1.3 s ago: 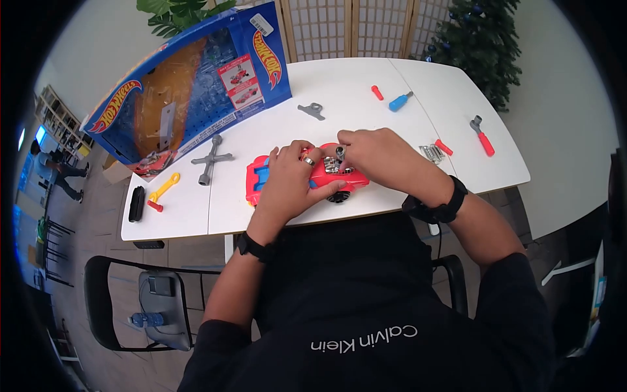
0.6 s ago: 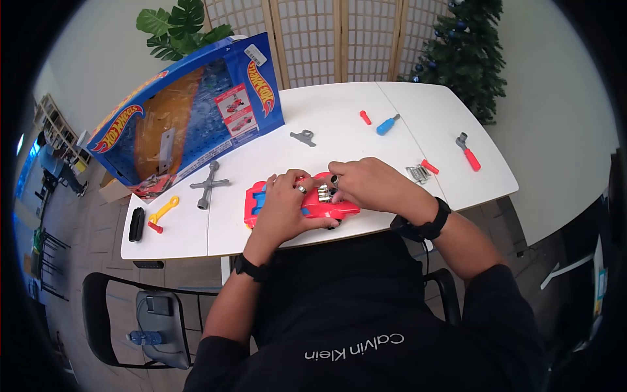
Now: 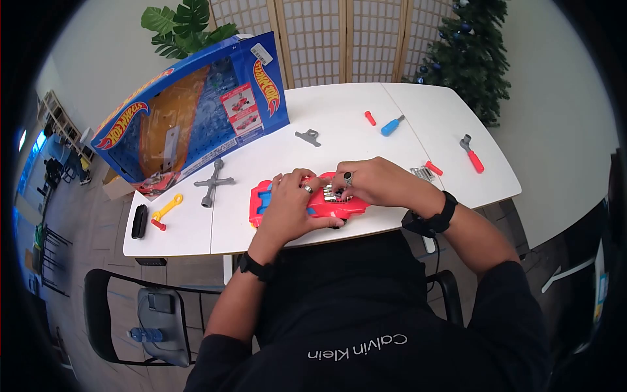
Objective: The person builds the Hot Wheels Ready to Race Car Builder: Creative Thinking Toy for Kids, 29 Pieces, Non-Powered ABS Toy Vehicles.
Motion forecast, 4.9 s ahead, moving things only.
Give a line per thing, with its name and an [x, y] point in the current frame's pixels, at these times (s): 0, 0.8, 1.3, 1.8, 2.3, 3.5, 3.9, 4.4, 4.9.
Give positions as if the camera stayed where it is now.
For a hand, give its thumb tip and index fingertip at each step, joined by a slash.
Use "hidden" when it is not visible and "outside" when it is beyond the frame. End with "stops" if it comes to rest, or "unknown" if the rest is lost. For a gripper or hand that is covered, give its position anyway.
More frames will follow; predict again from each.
chrome engine block: [334, 191] [336, 190] [339, 190] [342, 193] [340, 191] [339, 179] stops
chrome ribbed hood piece: [422, 173] [422, 173] [422, 173] [422, 173] [422, 173] [413, 173] [354, 185] [271, 199] [268, 197]
left hand: [341, 226]/[324, 181] [340, 225]/[321, 182] [339, 223]/[323, 181] [340, 223]/[323, 179] [342, 223]/[327, 178] [336, 211]/[311, 162] [273, 225]/[242, 161] [273, 226]/[255, 184] [271, 221]/[247, 186]
right hand: [346, 195]/[341, 188] [337, 200]/[337, 185] [350, 189]/[343, 187] [349, 194]/[343, 186] [347, 200]/[345, 191] [414, 182]/[421, 169] [362, 198]/[361, 171] [273, 205]/[269, 189] [280, 223]/[277, 202]

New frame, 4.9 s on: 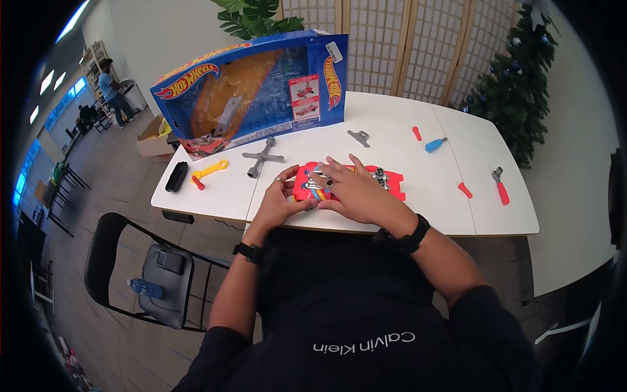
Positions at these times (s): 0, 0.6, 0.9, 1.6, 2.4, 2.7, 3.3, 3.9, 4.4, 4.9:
red toy car: [348, 184] [355, 175] [356, 176] stops
chrome ribbed hood piece: [315, 180] [331, 168] stops
left hand: [314, 201]/[297, 166] [309, 192]/[297, 169] [309, 194]/[303, 181] [303, 190]/[293, 196] [305, 194]/[296, 198] [307, 193]/[296, 198] [307, 193]/[297, 198] [308, 194]/[298, 199] [150, 160]/[139, 164] [181, 180]/[165, 175]
right hand: [324, 204]/[324, 185] [393, 180]/[398, 155] [389, 187]/[401, 160] [409, 220]/[423, 179] unknown

